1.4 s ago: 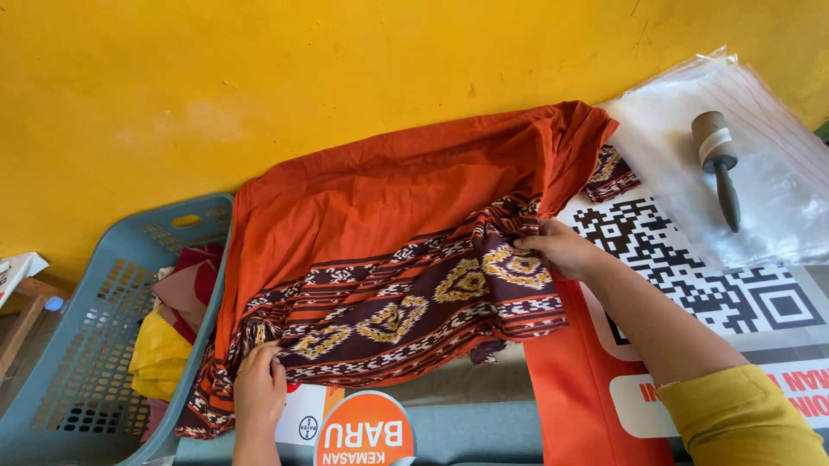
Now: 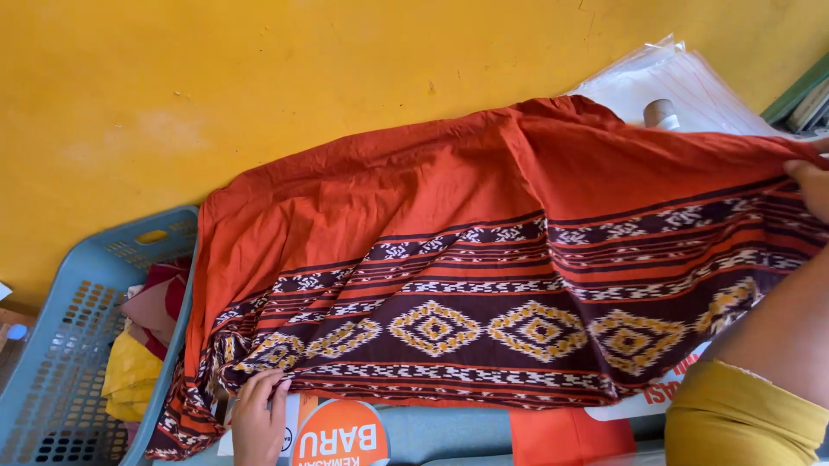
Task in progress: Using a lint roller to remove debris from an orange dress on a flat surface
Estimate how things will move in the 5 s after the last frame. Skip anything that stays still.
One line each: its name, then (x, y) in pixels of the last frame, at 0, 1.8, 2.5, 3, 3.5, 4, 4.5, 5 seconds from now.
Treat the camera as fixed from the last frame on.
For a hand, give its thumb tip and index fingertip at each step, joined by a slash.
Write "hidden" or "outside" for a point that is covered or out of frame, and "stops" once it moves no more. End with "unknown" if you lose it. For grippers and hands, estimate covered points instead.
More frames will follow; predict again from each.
orange dress with patterned border: (486, 259) (486, 245) (490, 249) (505, 247) (520, 253) (486, 259) (459, 285) (438, 296)
lint roller with gray handle: (662, 116) hidden hidden hidden (658, 72) (453, 289) (504, 310) (494, 294)
left hand: (284, 382)/(284, 374) (435, 377)/(423, 359) (491, 417)/(462, 346) (495, 389)/(494, 348) (528, 431)/(521, 374) (214, 437)/(212, 428) (138, 453)/(143, 441) outside
right hand: (787, 157)/(797, 150) (808, 75)/(783, 67) unknown

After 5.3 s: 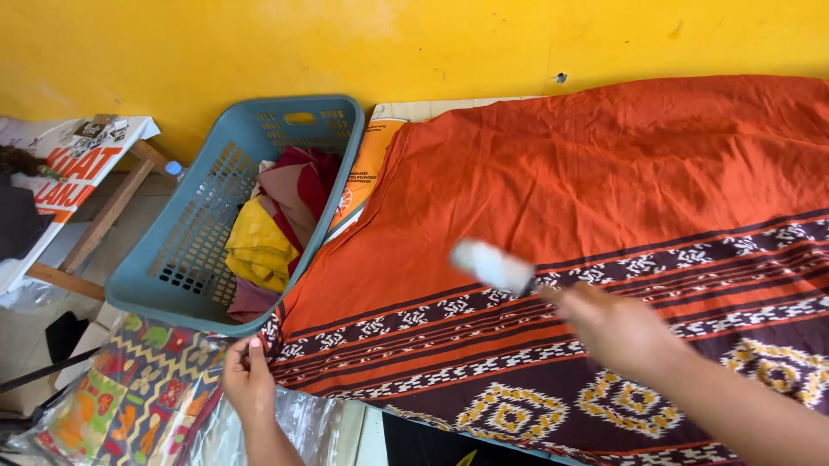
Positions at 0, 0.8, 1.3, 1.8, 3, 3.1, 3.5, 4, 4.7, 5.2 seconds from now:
orange dress with patterned border: (622, 252) (560, 239) (551, 232) (563, 236) stops
lint roller with gray handle: (505, 272) (357, 325) (341, 338) (367, 256) (396, 181) (389, 259) (509, 117) (565, 109) (493, 131) (521, 117)
left hand: (254, 341)/(252, 338) (285, 318)/(282, 306) (266, 330)/(259, 304) (304, 309)/(296, 293) (317, 305)/(302, 292) (318, 304)/(302, 292) (319, 307)/(300, 291) (420, 225)/(401, 203) (377, 217)/(361, 207) (372, 219)/(359, 205)
right hand: (581, 322)/(549, 296) (427, 322)/(394, 315) (403, 329)/(376, 322) (422, 269)/(407, 265) (437, 209)/(432, 204) (448, 265)/(423, 255) (519, 151)/(518, 142) (560, 153)/(557, 140) (506, 168)/(508, 162) (527, 153)/(526, 140)

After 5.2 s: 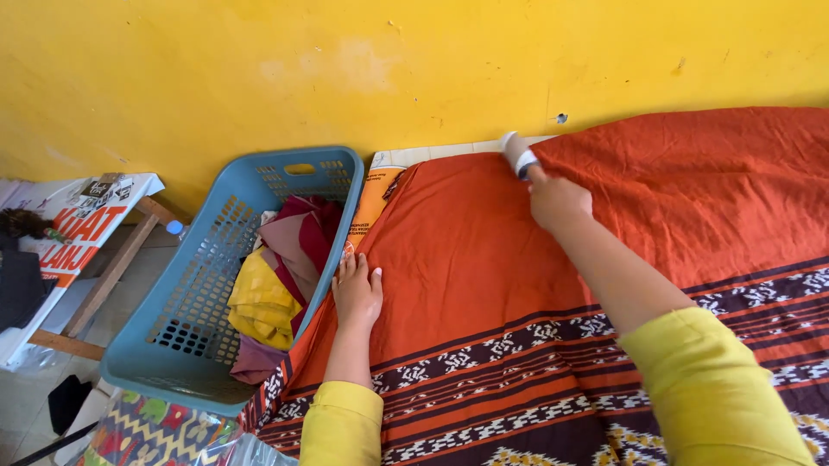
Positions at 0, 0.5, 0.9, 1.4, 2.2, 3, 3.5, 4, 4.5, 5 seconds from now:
lint roller with gray handle: (522, 159) (467, 315) outside (454, 450) (469, 329) (461, 439) (518, 351) (524, 384) (522, 403) (492, 360)
right hand: (532, 195)/(529, 182) (532, 344)/(505, 320) (520, 453)/(498, 451) (514, 431)/(505, 436) (522, 350)/(521, 349) (519, 416)/(507, 418) (578, 335)/(563, 340) (576, 353)/(560, 359) (573, 372)/(560, 379) (555, 365)/(547, 363)

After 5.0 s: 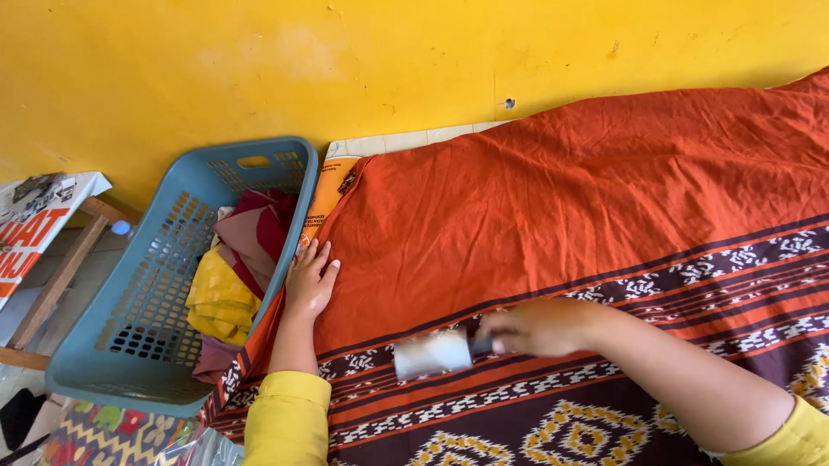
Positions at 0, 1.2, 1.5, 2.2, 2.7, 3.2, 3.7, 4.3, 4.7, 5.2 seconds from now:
lint roller with gray handle: (442, 351) (553, 209) (528, 214) (596, 161) (598, 164) (573, 178) (675, 129) (623, 149) (581, 173) outside
left hand: (337, 261)/(329, 242) (336, 261)/(329, 243) (333, 261)/(328, 243) (501, 224)/(496, 202) (534, 233)/(530, 237) (453, 210)/(444, 197) (437, 211)/(432, 196) (437, 211)/(432, 197) (444, 210)/(436, 194) (445, 210)/(435, 192)
right hand: (501, 353)/(495, 350) (583, 248)/(593, 263) (571, 236)/(590, 257) (608, 202)/(630, 210) (613, 195)/(631, 209) (581, 228)/(596, 224) (670, 172)/(675, 158) (638, 199)/(648, 214) (606, 224)/(608, 212) outside

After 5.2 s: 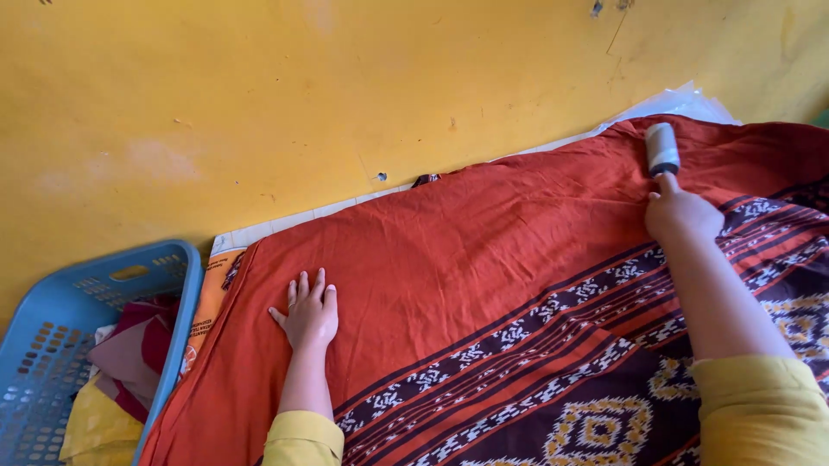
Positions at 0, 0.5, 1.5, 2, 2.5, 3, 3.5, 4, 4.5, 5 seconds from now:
orange dress with patterned border: (492, 308) (492, 308) (492, 308) (492, 308) (492, 308) (451, 314) (409, 348) stops
lint roller with gray handle: (663, 153) (569, 166) (357, 443) (371, 431) (375, 334) (349, 348) (361, 346) (378, 440) (369, 346) (379, 340)
right hand: (648, 193)/(657, 181) (581, 210)/(581, 196) outside/(405, 441) outside/(420, 457) (413, 396)/(415, 373) (393, 393)/(381, 370) (409, 379)/(392, 363) (433, 403)/(420, 409) (427, 339)/(409, 341) (431, 335)/(415, 327)

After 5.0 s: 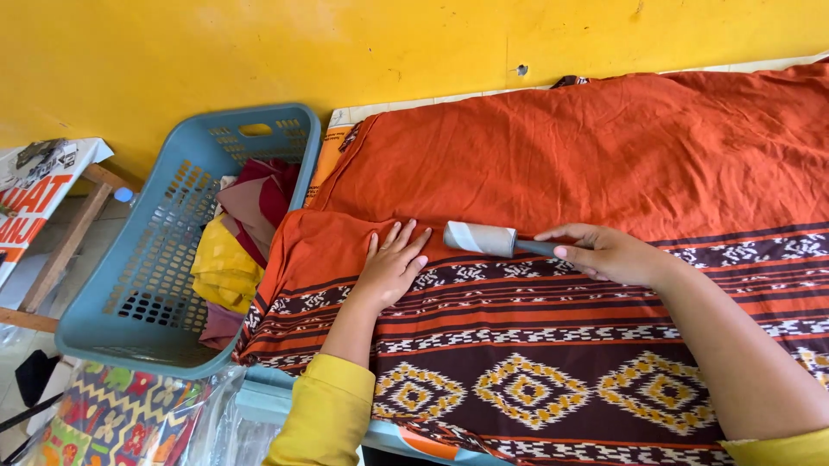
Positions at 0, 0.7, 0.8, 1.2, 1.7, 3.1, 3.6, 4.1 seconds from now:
orange dress with patterned border: (557, 259) (557, 259) (557, 259) (557, 259) (557, 259) (557, 259) (557, 259) (585, 264)
lint roller with gray handle: (497, 242) (479, 257) (463, 306) (516, 227) (518, 231) (501, 407) (594, 234) (561, 242)
left hand: (424, 258)/(431, 231) (421, 257)/(428, 231) (419, 255)/(425, 226) (416, 248)/(411, 219) (416, 248)/(412, 220) (417, 246)/(412, 217) (463, 332)/(445, 276) (462, 247)/(470, 232)
right hand: (557, 250)/(538, 239) (532, 295)/(512, 269) (523, 326)/(500, 308) (558, 264)/(548, 258) (570, 263)/(552, 251) (564, 370)/(532, 366) (644, 275)/(644, 278) (615, 272)/(601, 257)

